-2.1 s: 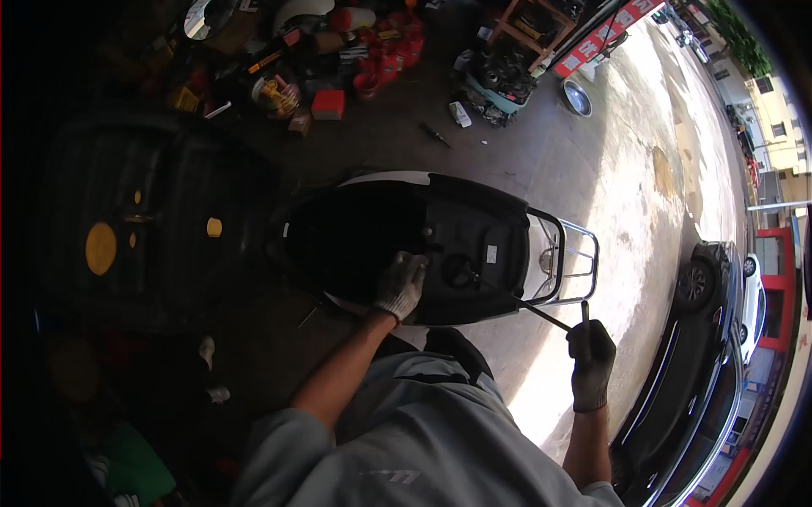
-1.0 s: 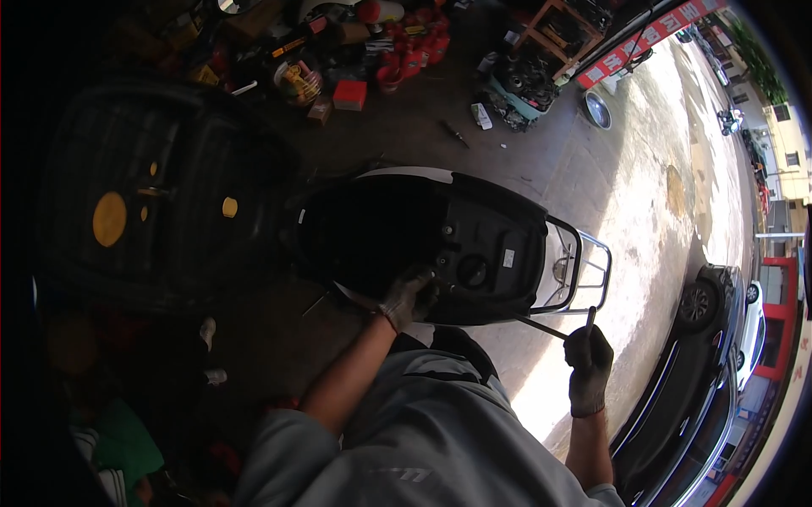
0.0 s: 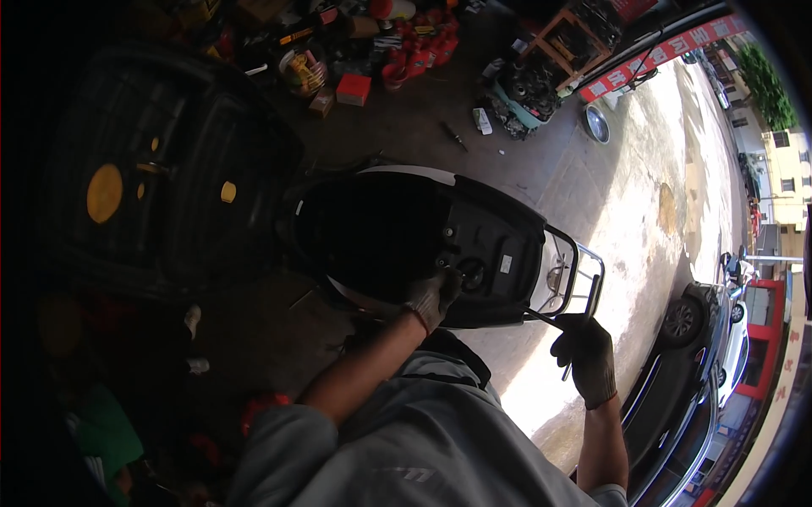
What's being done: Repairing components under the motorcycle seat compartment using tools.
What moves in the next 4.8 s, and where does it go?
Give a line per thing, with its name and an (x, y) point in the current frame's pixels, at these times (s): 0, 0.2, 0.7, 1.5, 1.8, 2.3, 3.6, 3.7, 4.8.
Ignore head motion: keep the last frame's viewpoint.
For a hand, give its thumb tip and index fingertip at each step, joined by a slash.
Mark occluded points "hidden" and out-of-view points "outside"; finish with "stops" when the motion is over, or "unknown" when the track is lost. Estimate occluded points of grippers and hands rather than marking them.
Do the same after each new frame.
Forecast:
metal T-handle socket wrench: (535, 314) (536, 298) (515, 256) (529, 259) (535, 272) (531, 274) (514, 277) (529, 265) (514, 240)
left hand: (444, 266)/(450, 269) (451, 271)/(454, 261) (455, 266)/(457, 264) (529, 267)/(530, 243) (539, 273)/(536, 262) (536, 276)/(535, 273) (524, 263)/(527, 249) (522, 264)/(525, 251) (515, 271)/(506, 257)
right hand: (569, 330)/(559, 322) (565, 307)/(556, 302) (548, 249)/(550, 248) (555, 295)/(556, 288) (533, 294)/(527, 273) (541, 296)/(535, 285) (529, 319)/(528, 314) (528, 296)/(529, 290) (481, 301)/(489, 299)

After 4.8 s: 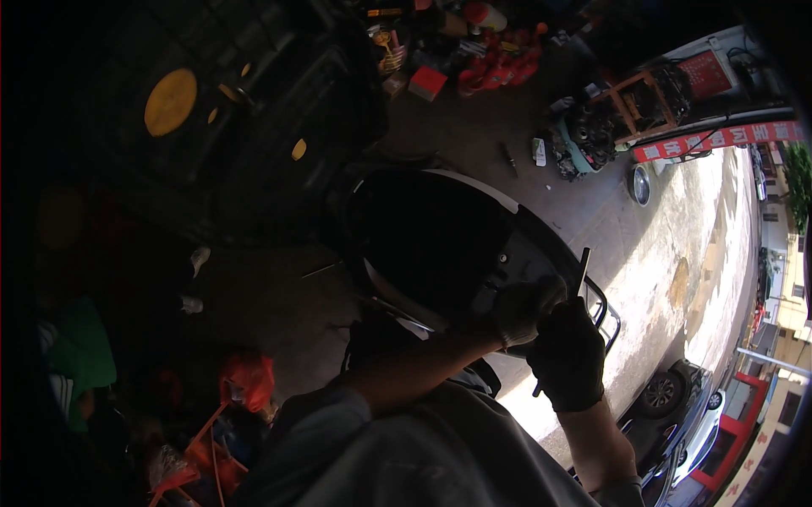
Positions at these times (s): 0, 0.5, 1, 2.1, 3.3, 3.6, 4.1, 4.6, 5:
metal T-handle socket wrench: (575, 289) (580, 277) (538, 289) (462, 305) (446, 270) (443, 268) (440, 262) (440, 229) (452, 223)
left hand: (561, 314)/(557, 299) (557, 303)/(554, 297) (409, 261)/(410, 250) (379, 207)/(374, 208) (394, 218)/(396, 222) (399, 222)/(401, 228) (396, 216)/(398, 223) (389, 207)/(392, 212) (388, 210)/(385, 212)
right hand: (540, 337)/(547, 337) (541, 317)/(545, 319) (558, 322)/(554, 334) (461, 349)/(447, 361) (510, 297)/(493, 323) (499, 293)/(484, 319) (496, 285)/(477, 295) (458, 234)/(452, 234) (431, 202)/(428, 205)

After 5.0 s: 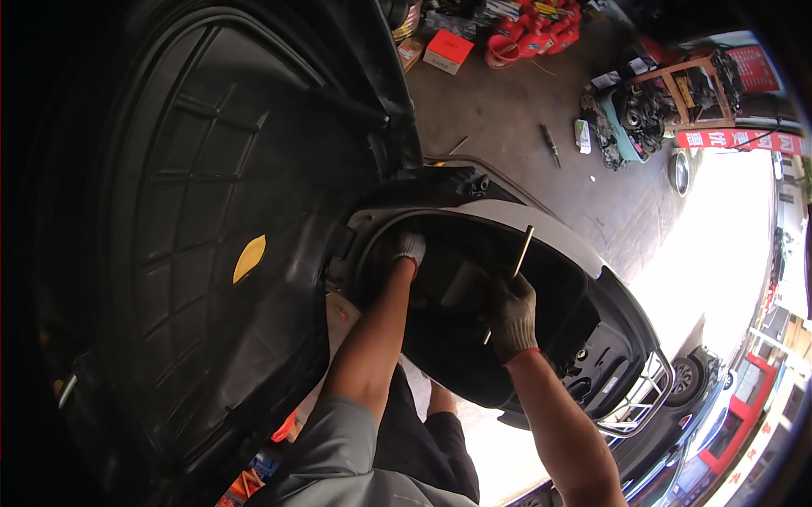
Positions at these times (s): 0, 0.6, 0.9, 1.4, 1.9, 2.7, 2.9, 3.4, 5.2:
metal T-handle socket wrench: (515, 270) (508, 271) (484, 267) (544, 254) (521, 265) (456, 302) (450, 284) (471, 251) (479, 243)
right hand: (499, 270)/(492, 269) (487, 271)/(482, 269) (479, 282)/(483, 274) (522, 254)/(514, 259) (505, 272)/(503, 273) (461, 305)/(467, 296) (459, 296)/(469, 283) (469, 267)/(480, 264) (449, 243)/(450, 251)

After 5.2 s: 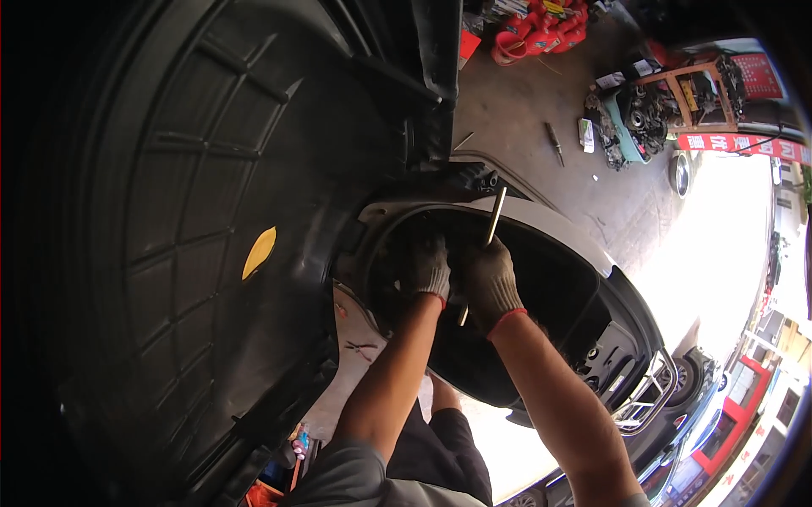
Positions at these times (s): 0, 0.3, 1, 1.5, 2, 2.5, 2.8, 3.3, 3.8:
metal T-handle socket wrench: (488, 238) (495, 236) (483, 242) (487, 244) (512, 223) (464, 254) (486, 237) (493, 236) (474, 273)
left hand: (427, 231)/(415, 220) (449, 232)/(453, 226) (464, 218)/(470, 230) (465, 220)/(469, 233) (474, 223)/(484, 230) (483, 234)/(489, 242) (476, 227)/(487, 232) (475, 227)/(482, 238) (502, 252)/(495, 236)
right hand: (462, 237)/(461, 246) (481, 233)/(476, 244) (504, 246)/(521, 226) (495, 275)/(494, 256) (482, 262)/(487, 246) (484, 293)/(464, 278) (482, 286)/(471, 261) (495, 280)/(495, 270) (480, 271)/(462, 251)

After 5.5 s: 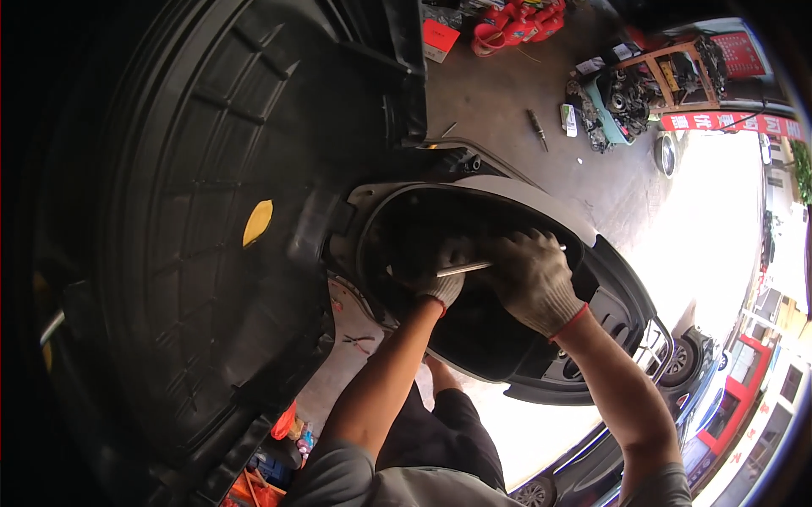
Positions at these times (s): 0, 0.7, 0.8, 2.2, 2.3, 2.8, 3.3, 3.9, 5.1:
metal T-handle socket wrench: (480, 266) (567, 322) (558, 324) (503, 299) (506, 286) (481, 255) (476, 260) (444, 262) (401, 285)
left hand: (465, 252)/(463, 242) (477, 243)/(481, 244) (469, 242)/(472, 242) (403, 255)/(409, 255) (420, 245)/(425, 246) (407, 248)/(412, 244) (427, 260)/(421, 256) (433, 279)/(426, 267) (417, 275)/(408, 264)
right hand: (486, 269)/(494, 249) (628, 379)/(620, 388) (623, 377)/(617, 389) (512, 304)/(514, 306) (510, 284)/(513, 290) (464, 282)/(464, 280) (458, 284)/(463, 279) (429, 279)/(434, 278) (412, 298)/(412, 283)

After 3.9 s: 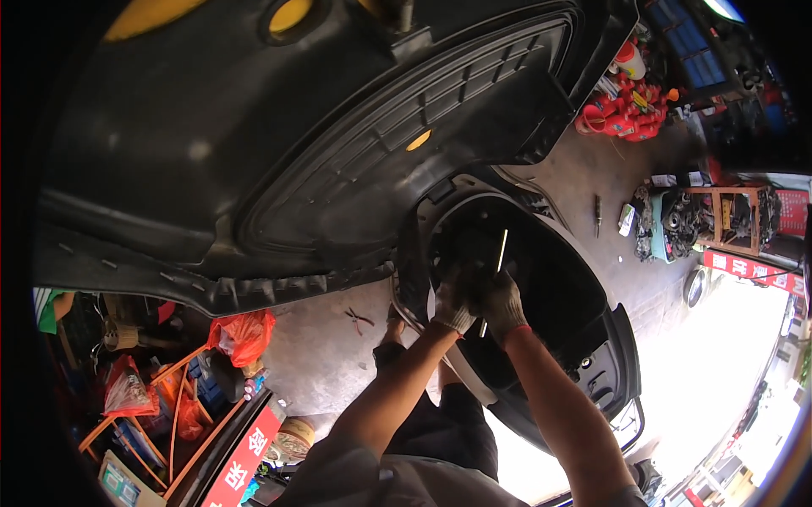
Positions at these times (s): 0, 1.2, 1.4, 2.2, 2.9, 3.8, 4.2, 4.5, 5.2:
metal T-handle socket wrench: (497, 269) (454, 270) (463, 265) (457, 268) (468, 281) (476, 266) (459, 264) (458, 272) (472, 261)
left hand: (481, 279)/(480, 266) (464, 273)/(462, 260) (470, 267)/(468, 255) (465, 266)/(460, 254) (476, 267)/(472, 254) (478, 264)/(472, 261) (469, 264)/(466, 263) (468, 269)/(464, 264) (474, 271)/(473, 265)
right hand: (481, 275)/(482, 278) (467, 278)/(471, 267) (487, 287)/(491, 276) (465, 277)/(469, 259) (464, 273)/(474, 261) (459, 259)/(444, 267) (441, 291)/(438, 302) (466, 285)/(466, 280) (443, 274)/(450, 265)

